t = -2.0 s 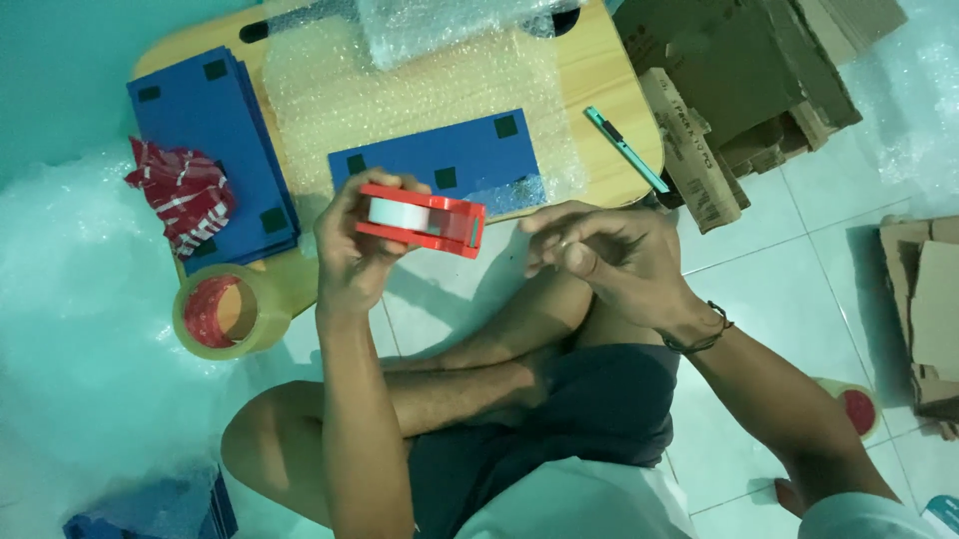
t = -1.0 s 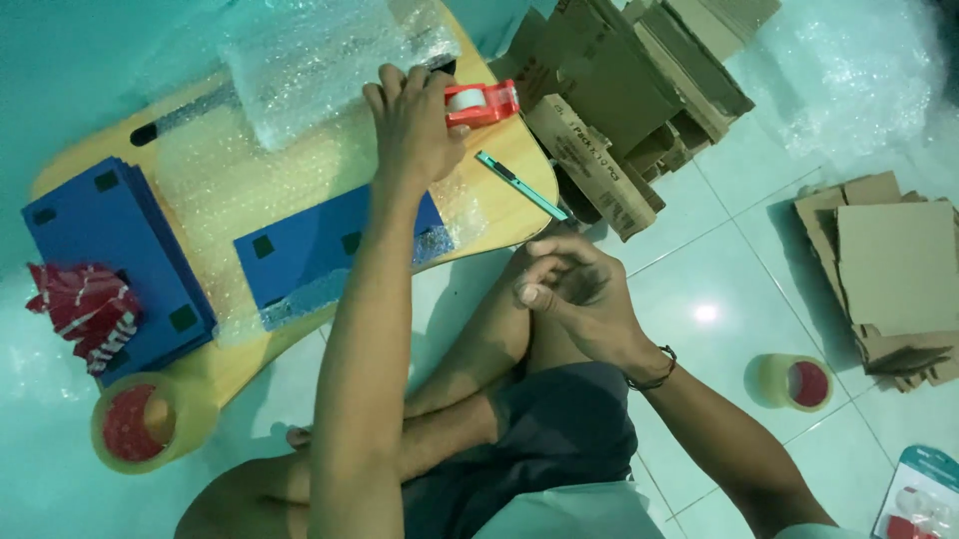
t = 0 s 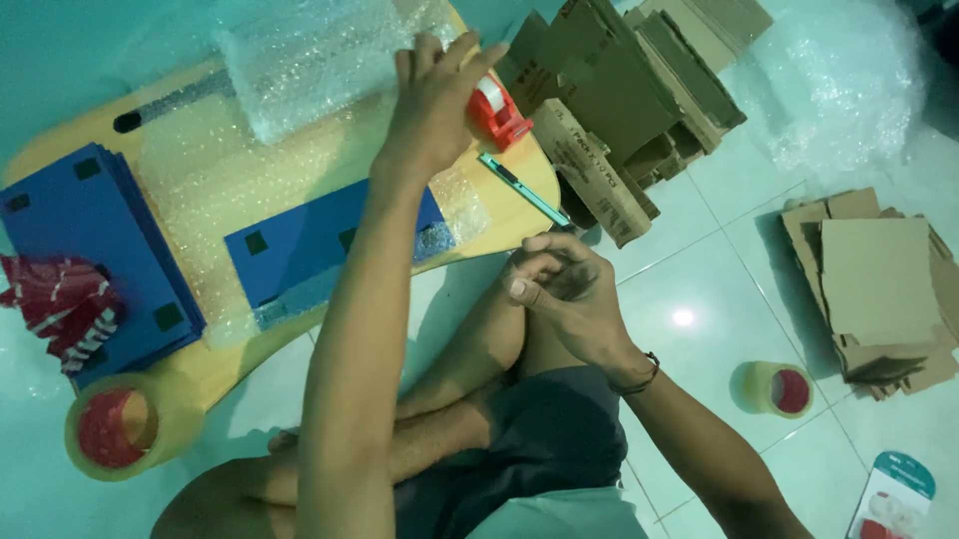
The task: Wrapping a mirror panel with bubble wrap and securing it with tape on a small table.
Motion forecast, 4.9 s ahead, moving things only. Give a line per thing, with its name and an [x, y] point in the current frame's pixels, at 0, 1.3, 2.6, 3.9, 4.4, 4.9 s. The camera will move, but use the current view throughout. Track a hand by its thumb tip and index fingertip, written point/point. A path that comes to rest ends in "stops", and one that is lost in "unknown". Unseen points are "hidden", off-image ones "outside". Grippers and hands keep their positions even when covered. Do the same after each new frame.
red tape dispenser: [496, 111] [490, 86] stops
left hand: [464, 116]/[499, 47] [323, 259]/[329, 273] [345, 249]/[342, 235] [354, 230]/[337, 220] [350, 237]/[335, 220] [344, 239]/[330, 218]
right hand: [520, 290]/[525, 243] [380, 269]/[400, 234] [366, 238]/[370, 203] [370, 241]/[372, 205] [360, 224]/[366, 206] [363, 231]/[367, 207]

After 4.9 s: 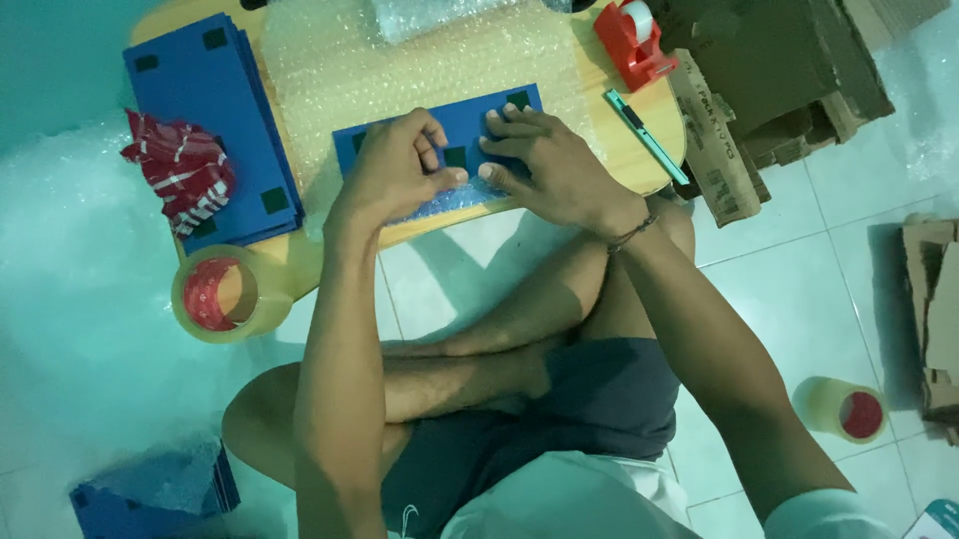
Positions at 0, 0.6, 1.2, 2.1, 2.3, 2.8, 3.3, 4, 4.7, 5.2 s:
blue-backed mirror panel: [442, 151] [442, 151] [442, 151] [442, 151] [444, 161] [454, 183] [460, 192] [455, 171] [455, 161] [457, 168]
clear bubble wrap sheet: [427, 99] [427, 99] [427, 99] [427, 99] [428, 104] [435, 119] [440, 123] [446, 107] [454, 115] [457, 125]
left hand: [451, 178]/[441, 154] [460, 184]/[447, 159] [456, 173]/[442, 154] [430, 242]/[403, 179] [419, 238]/[402, 187] [398, 250]/[407, 217] [393, 252]/[402, 231] [378, 201]/[362, 188] [343, 159]/[346, 142] [353, 140]/[352, 125]
right hand: [480, 170]/[482, 149] [480, 173]/[482, 148] [482, 177]/[481, 150] [512, 231]/[492, 159] [519, 215]/[501, 169] [536, 219]/[517, 183] [545, 222]/[532, 202] [554, 165]/[550, 149] [572, 129]/[567, 113] [552, 113]/[557, 108]

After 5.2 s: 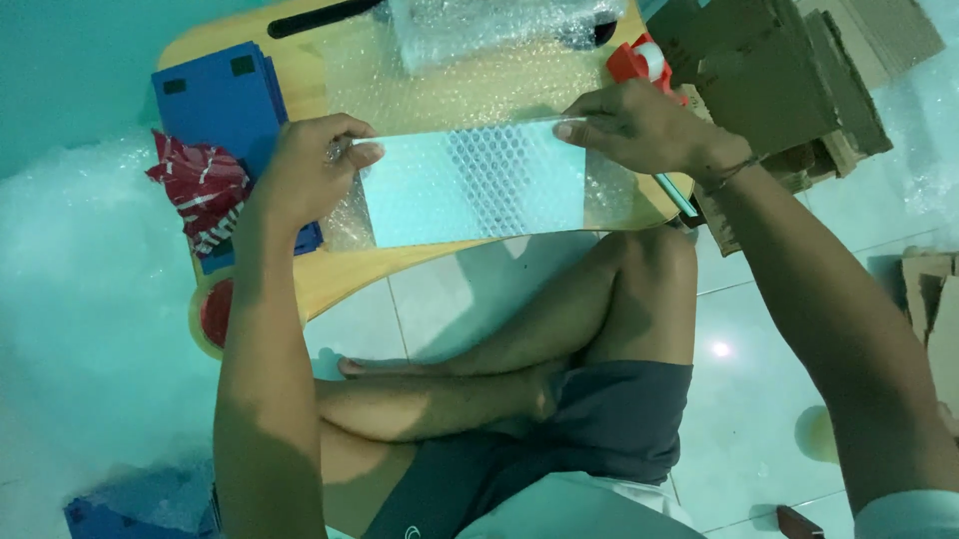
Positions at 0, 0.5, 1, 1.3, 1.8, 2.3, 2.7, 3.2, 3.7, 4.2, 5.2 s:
blue-backed mirror panel: [472, 184] [477, 186] [480, 194] [482, 195] [471, 190] [471, 216] [473, 225] [480, 233] [455, 154] [462, 145] [463, 153]
clear bubble wrap sheet: [474, 142] [473, 144] [473, 148] [474, 149] [465, 138] [459, 164] [459, 171] [461, 179] [454, 137] [463, 144] [467, 152]
left hand: [372, 154]/[371, 140] [370, 163]/[376, 141] [384, 169]/[381, 154] [383, 171]/[377, 156] [450, 237]/[420, 171] [396, 273]/[402, 241] [379, 278]/[395, 251] [377, 293]/[386, 264] [340, 194]/[328, 175] [356, 155]/[337, 130] [354, 164]/[352, 135]
right hand: [569, 134]/[573, 129] [569, 138]/[576, 122] [565, 145]/[560, 132] [565, 146]/[560, 124] [530, 280]/[514, 196] [571, 246]/[558, 224] [584, 258]/[565, 231] [599, 231]/[579, 218] [581, 112]/[566, 93] [551, 95]/[556, 82] [547, 100]/[546, 78]

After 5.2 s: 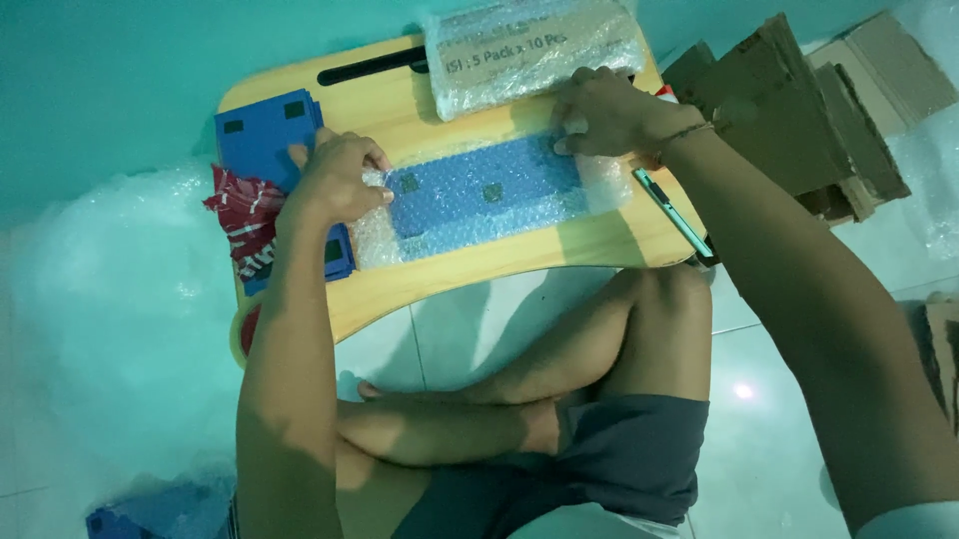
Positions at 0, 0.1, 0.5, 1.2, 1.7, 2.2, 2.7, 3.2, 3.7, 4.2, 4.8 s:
blue-backed mirror panel: [485, 195] [483, 197] [479, 185] [484, 179] [494, 253] [506, 260] [492, 256] [494, 282] [504, 296] [505, 284] [486, 296]
clear bubble wrap sheet: [489, 193] [486, 196] [482, 184] [487, 179] [494, 255] [503, 261] [494, 256] [496, 282] [503, 293] [509, 281] [486, 288]
left hand: [382, 203]/[382, 175] [380, 205]/[380, 176] [372, 200]/[371, 163] [372, 206]/[368, 176] [383, 296]/[392, 294] [412, 321]/[421, 318] [417, 331]/[421, 335] [454, 384]/[457, 382] [491, 419]/[491, 402] [487, 433]/[465, 391] [453, 190]/[449, 183]
right hand: [566, 148]/[566, 128] [566, 149]/[564, 124] [577, 142]/[570, 107] [605, 155]/[595, 119] [603, 272]/[607, 273] [604, 311]/[603, 278] [594, 306]/[621, 274] [576, 272]/[576, 282] [555, 298]/[549, 296] [543, 283]/[553, 280] [519, 290]/[530, 278]

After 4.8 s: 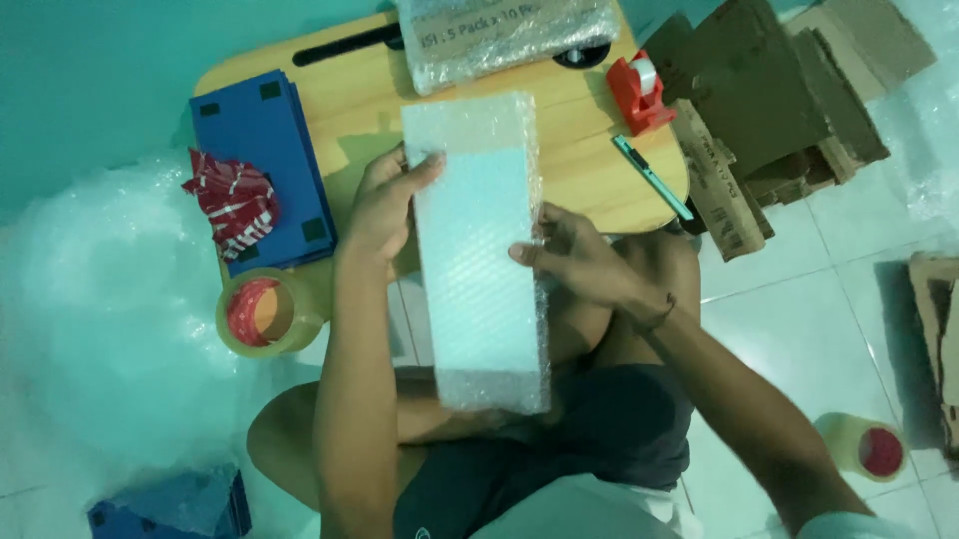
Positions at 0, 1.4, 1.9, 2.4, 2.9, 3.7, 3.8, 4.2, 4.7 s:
left hand: [443, 156]/[438, 150] [446, 161]/[435, 155] [439, 174]/[432, 145] [464, 131]/[465, 113] [453, 157]/[460, 160] [433, 359]/[433, 346] [428, 358]/[433, 341] [424, 308]/[425, 305] [420, 299]/[416, 303]
right hand: [512, 252]/[522, 240] [498, 163]/[495, 151] [479, 147]/[487, 127] [478, 141]/[486, 126] [476, 140]/[483, 130] [486, 132]/[491, 136] [487, 132]/[493, 135] [490, 129]/[496, 132] [487, 125]/[494, 125]

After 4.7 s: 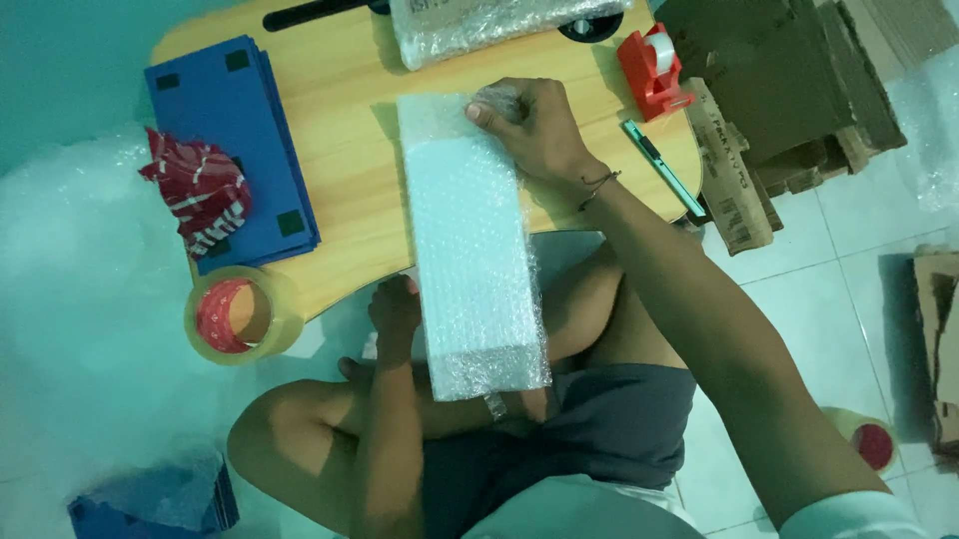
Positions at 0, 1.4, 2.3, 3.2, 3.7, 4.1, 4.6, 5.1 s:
blue-backed mirror panel: [472, 246] [486, 242] [488, 239] [486, 239] [488, 240] [486, 237] [497, 238] [473, 241]
clear bubble wrap sheet: [474, 247] [489, 251] [497, 255] [494, 255] [495, 254] [494, 254] [505, 255] [480, 260]
left hand: [409, 289]/[405, 293] [419, 165]/[408, 138] [417, 183]/[407, 157] [414, 174]/[409, 152] [415, 170]/[406, 148] [413, 170]/[404, 146] [406, 183]/[414, 165] [389, 180]/[406, 160]
right hand: [474, 115]/[481, 114] [478, 148]/[476, 95] [508, 172]/[487, 122] [515, 186]/[472, 116] [486, 139]/[486, 111] [511, 133]/[476, 110] [517, 123]/[472, 116] [512, 140]/[472, 135]

